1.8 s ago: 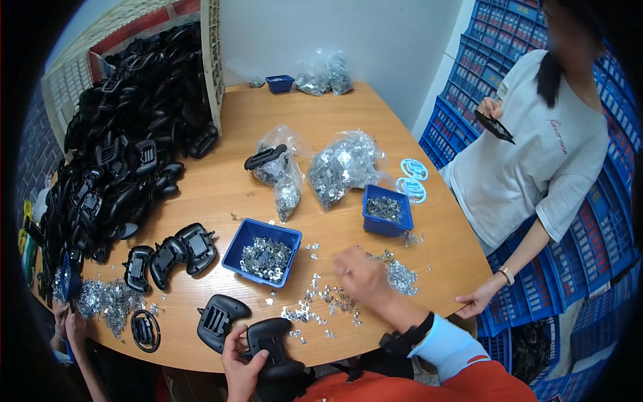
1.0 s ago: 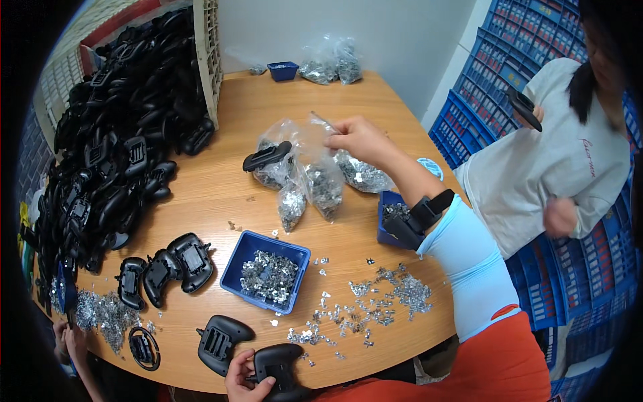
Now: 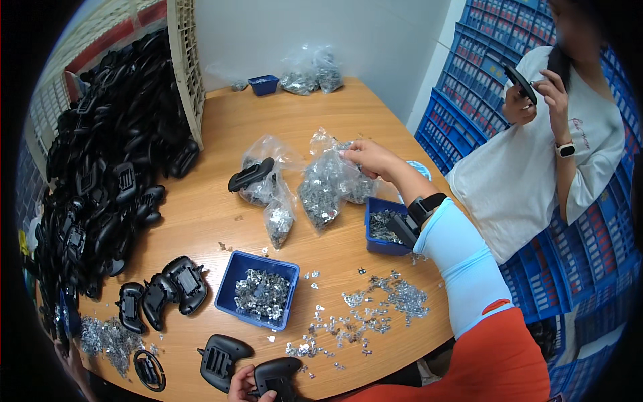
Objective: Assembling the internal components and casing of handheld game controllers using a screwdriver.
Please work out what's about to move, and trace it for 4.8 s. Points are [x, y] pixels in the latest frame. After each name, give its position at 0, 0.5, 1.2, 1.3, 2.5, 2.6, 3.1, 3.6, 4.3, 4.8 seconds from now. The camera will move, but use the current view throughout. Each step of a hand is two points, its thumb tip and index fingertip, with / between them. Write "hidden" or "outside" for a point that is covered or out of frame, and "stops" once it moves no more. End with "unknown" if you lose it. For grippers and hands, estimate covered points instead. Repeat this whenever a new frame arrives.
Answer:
black controller shell: [276, 381] [279, 385] [279, 389] [280, 390] [281, 389] [279, 387] [277, 385] [277, 385] [281, 393] [288, 401]
small screwdriver: hidden hidden hidden hidden [380, 329] [355, 352] [344, 316] [334, 357] [320, 368] [364, 347]
handful of metal contacts: hidden hidden hidden hidden [371, 343] [351, 367] [344, 333] [326, 360] [315, 361] [325, 359]
left hand: [273, 391]/[250, 364] [274, 392]/[250, 367] [274, 396]/[249, 369] [274, 396]/[249, 369] [273, 390]/[248, 363] [272, 389]/[247, 362] [269, 389]/[244, 362] [271, 389]/[245, 362] [275, 396]/[249, 369] outside/[258, 377]
right hand: [346, 159]/[345, 156] [369, 182]/[366, 169] [364, 183]/[361, 172] [366, 183]/[363, 172] [367, 347]/[361, 340] [346, 373]/[341, 366] [335, 342]/[333, 337] [330, 367]/[323, 354] [324, 366]/[325, 362] [343, 363]/[344, 359]

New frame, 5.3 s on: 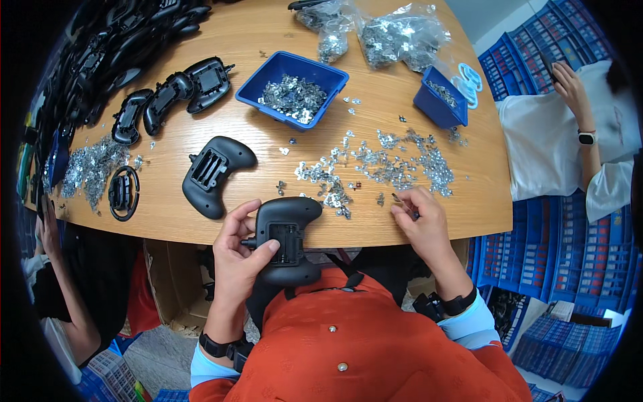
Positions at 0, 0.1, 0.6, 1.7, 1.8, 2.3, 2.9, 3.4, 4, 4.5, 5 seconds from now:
black controller shell: [285, 242] [287, 241] [289, 241] [285, 237] [286, 236] [285, 236] [286, 235] [285, 235] [288, 236] [313, 246] [312, 251]
small screwdriver: [405, 206] [405, 208] [400, 203] [406, 208] [400, 210] [410, 202] [413, 209] [420, 207] [402, 205] [384, 215] [330, 245]
left hand: [277, 244]/[259, 201] [278, 243]/[260, 200] [280, 242]/[261, 199] [278, 239]/[260, 197] [278, 239]/[261, 197] [277, 237]/[259, 196] [277, 236]/[259, 196] [278, 236]/[260, 196] [281, 237]/[263, 197] [307, 244]/[294, 202] [313, 245]/[301, 205]
right hand: [394, 209]/[400, 201] [396, 209]/[401, 201] [391, 202]/[394, 197] [398, 203]/[399, 195] [390, 209]/[392, 199] [403, 201]/[401, 197] [405, 210]/[409, 203] [409, 207]/[408, 194] [396, 203]/[399, 197] [368, 212]/[372, 206] [323, 232]/[325, 226]

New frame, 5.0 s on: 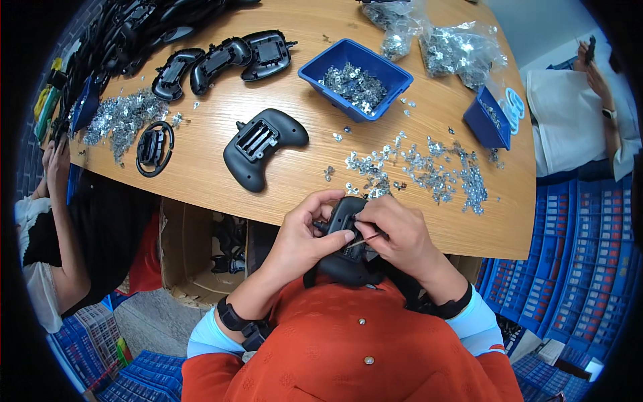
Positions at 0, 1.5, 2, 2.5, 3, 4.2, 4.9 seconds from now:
small screwdriver: [368, 239] [381, 224] [375, 225] [363, 234] [372, 226] [393, 225] [392, 224]
left hand: [350, 237]/[343, 194] [347, 233]/[342, 190] [347, 234]/[342, 191] [348, 234]/[343, 191] [348, 233]/[342, 189] [332, 223]/[333, 197] [340, 226]/[335, 197]
right hand: [362, 225]/[366, 219] [371, 219]/[373, 209] [364, 223]/[368, 219] [364, 223]/[367, 218] [363, 222]/[366, 217] [370, 219]/[377, 207] [370, 219]/[378, 209]

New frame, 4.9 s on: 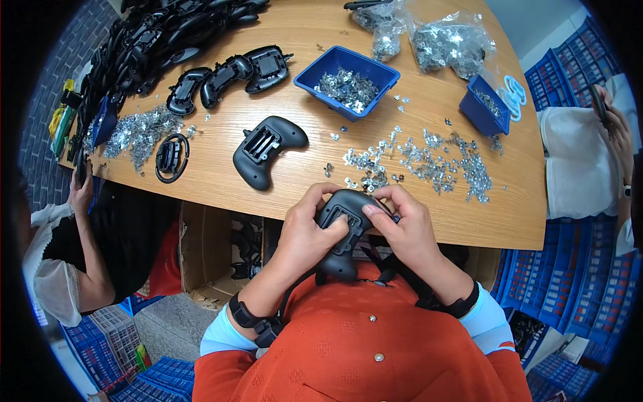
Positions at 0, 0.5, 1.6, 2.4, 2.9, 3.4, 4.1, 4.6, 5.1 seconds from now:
black controller shell: [345, 231] [346, 231] [308, 220] [307, 220] [266, 232] [277, 211] [297, 204] [291, 201] [287, 206]
small screwdriver: [390, 214] [393, 210] [347, 208] [349, 196] [394, 200] [315, 244] [319, 259] [336, 239] [315, 261]
left hand: [341, 220]/[336, 193] [336, 213]/[342, 190] [296, 194]/[331, 197] [297, 196]/[327, 204] [252, 206]/[293, 200] [269, 196]/[303, 190] [293, 189]/[314, 184] [296, 191]/[331, 174] [287, 194]/[319, 183]
right hand: [367, 210]/[376, 201] [369, 205]/[375, 197] [344, 213]/[346, 177] [341, 196]/[345, 173] [379, 198]/[379, 180] [312, 239]/[307, 222] [312, 255]/[304, 245] [328, 240]/[318, 224] [321, 251]/[303, 235]

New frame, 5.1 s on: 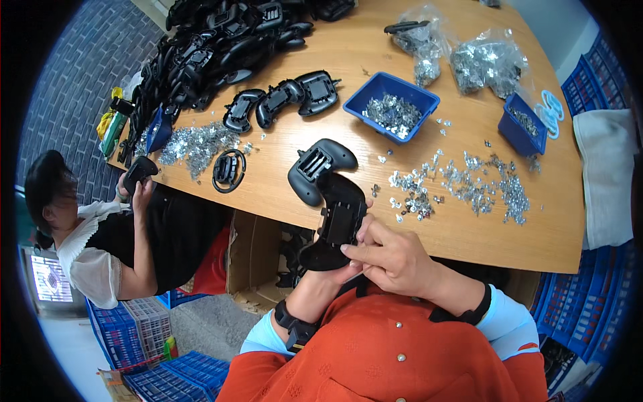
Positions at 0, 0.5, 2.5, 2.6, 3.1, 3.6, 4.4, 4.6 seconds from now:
black controller shell: [338, 222] [303, 173] [299, 172] [299, 172] [271, 165] [282, 166] [289, 172] [289, 172]
small screwdriver: [358, 273] [418, 247] [314, 215] [335, 217] [394, 217] [400, 220] [447, 204] [463, 219]
left hand: [337, 212]/[367, 203] [297, 156]/[295, 144] [201, 207]/[182, 168] [279, 182]/[241, 146] [280, 178]/[251, 140] [292, 184]/[253, 145] [378, 323]/[409, 270] [364, 354]/[379, 308]
right hand: [364, 264]/[350, 249] [411, 240]/[403, 229] [317, 224]/[325, 195] [332, 219]/[337, 189] [381, 206]/[381, 191] [387, 205]/[384, 191] [421, 194]/[417, 180] [440, 200]/[438, 185]

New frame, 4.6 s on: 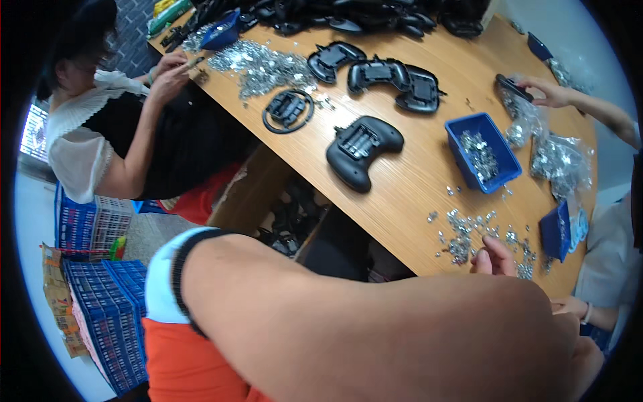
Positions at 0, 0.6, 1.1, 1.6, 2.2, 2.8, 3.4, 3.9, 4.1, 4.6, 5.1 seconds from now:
black controller shell: [378, 73] [378, 73] [378, 73] [378, 73] [378, 73] [378, 73] [378, 73] [378, 73] [377, 76] [342, 59] [381, 257]
small screwdriver: [492, 281] [504, 335] [490, 360] [512, 345] hidden hidden [509, 296] [500, 291] [493, 284] [474, 267] [419, 214]
left hand: [433, 388]/[490, 354] outside unknown
right hand: [479, 255]/[484, 240] [487, 306]/[495, 293] [481, 334]/[491, 325] [491, 313]/[497, 291] [484, 260]/[492, 238] [492, 283]/[503, 265] [480, 263]/[491, 241] [491, 276]/[499, 263] [489, 283]/[498, 270] [469, 257]/[475, 249] [430, 217]/[434, 218]

